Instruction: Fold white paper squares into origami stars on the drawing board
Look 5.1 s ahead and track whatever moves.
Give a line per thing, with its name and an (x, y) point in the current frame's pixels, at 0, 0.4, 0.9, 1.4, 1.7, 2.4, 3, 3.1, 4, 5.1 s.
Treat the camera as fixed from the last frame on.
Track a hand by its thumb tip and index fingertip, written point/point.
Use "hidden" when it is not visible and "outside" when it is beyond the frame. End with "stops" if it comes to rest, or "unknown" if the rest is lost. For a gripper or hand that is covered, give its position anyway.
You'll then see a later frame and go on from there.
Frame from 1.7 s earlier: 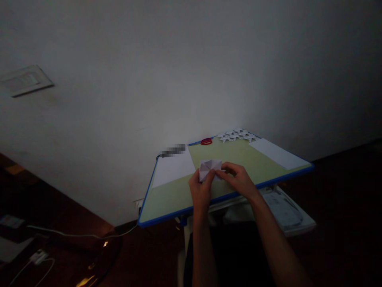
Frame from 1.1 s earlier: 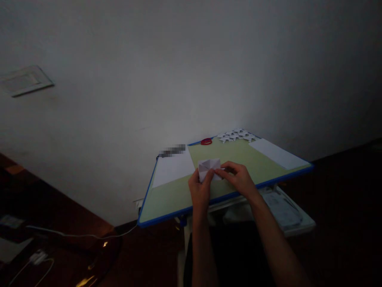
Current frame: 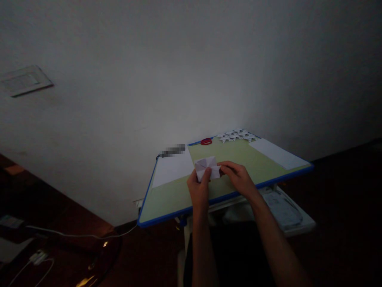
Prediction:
white folded origami paper: (207, 167) (207, 167) (209, 168) (220, 171) (218, 174) (216, 175) (215, 175) (215, 175) (212, 173) (217, 175)
left hand: (209, 169)/(209, 171) (211, 169)/(209, 170) (205, 168)/(204, 168) (220, 175)/(213, 165) (221, 173)/(220, 173) (216, 173)/(211, 169) (212, 170)/(212, 173) (211, 170)/(211, 172) (217, 174)/(212, 170) unknown
right hand: (220, 167)/(215, 168) (216, 171)/(216, 172) (219, 168)/(219, 171) (225, 162)/(224, 160) (220, 166)/(219, 165) (221, 168)/(218, 164) (219, 168)/(217, 165) (219, 169)/(216, 166) (218, 169)/(215, 165) (220, 170)/(220, 171)

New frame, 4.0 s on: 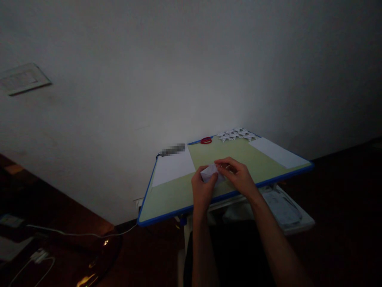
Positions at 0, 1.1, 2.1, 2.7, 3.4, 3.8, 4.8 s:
white folded origami paper: (212, 172) (217, 175) stops
right hand: (218, 168)/(215, 164) (220, 169)/(220, 170) (219, 168)/(216, 166) (218, 169)/(217, 168) (218, 169)/(217, 169) (219, 169)/(215, 169) (218, 171)/(216, 162)

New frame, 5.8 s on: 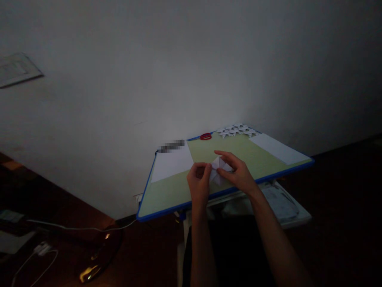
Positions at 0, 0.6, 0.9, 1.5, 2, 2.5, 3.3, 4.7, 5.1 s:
left hand: (211, 165)/(209, 167) (211, 165)/(209, 167) (212, 165)/(207, 165) (213, 165)/(208, 163) (213, 164)/(213, 168) (214, 165)/(213, 165) (213, 166)/(213, 166) (216, 166)/(215, 171) (214, 166)/(215, 169)

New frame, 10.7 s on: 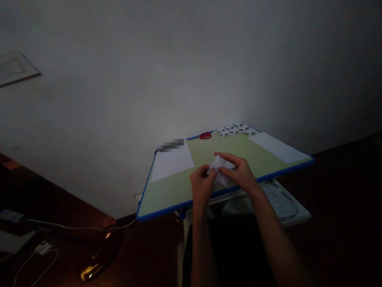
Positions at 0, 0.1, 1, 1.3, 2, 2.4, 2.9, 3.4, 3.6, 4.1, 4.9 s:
white folded origami paper: (221, 167) (221, 167) (222, 167) (221, 166) (219, 165) (217, 164) (214, 163) (214, 165) (213, 166) (215, 169) (217, 173)
left hand: (215, 169)/(217, 171) (214, 169)/(217, 171) (214, 165)/(215, 171) (213, 164)/(215, 172) (210, 163)/(211, 168) (212, 162)/(211, 163) (214, 164)/(206, 164) (216, 165)/(208, 161) (215, 165)/(207, 160) (218, 167)/(214, 163) (223, 171)/(219, 164)
right hand: (219, 168)/(215, 155) (219, 168)/(215, 155) (218, 168)/(216, 154) (216, 169)/(215, 155) (215, 170)/(215, 156) (216, 166)/(217, 152) (219, 162)/(220, 150) (220, 164)/(217, 155) (220, 165)/(216, 157) (221, 166)/(218, 164) (228, 173)/(222, 171)

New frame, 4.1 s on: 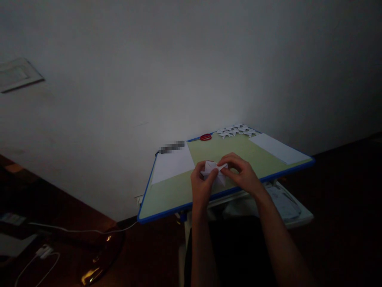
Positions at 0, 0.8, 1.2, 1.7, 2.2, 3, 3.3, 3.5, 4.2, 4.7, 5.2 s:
white folded origami paper: (215, 171) (218, 175) (220, 176) (220, 174) (218, 172) (218, 173) (219, 174) (220, 174) (221, 184) (218, 181) (216, 176)
left hand: (218, 168)/(214, 165) (223, 173)/(219, 166) (227, 176)/(224, 169) (227, 176)/(223, 166) (223, 173)/(220, 166) (223, 173)/(219, 165) (223, 173)/(216, 166) (225, 175)/(217, 168) (226, 186)/(223, 174) (221, 181)/(211, 168) (218, 174)/(215, 172)
right hand: (221, 168)/(218, 166) (228, 174)/(223, 173) (229, 176)/(229, 176) (227, 170)/(227, 167) (224, 167)/(224, 166) (222, 167)/(222, 167) (224, 173)/(220, 168) (227, 175)/(223, 173) (231, 184)/(223, 183) (231, 176)/(223, 168) (221, 168)/(219, 167)

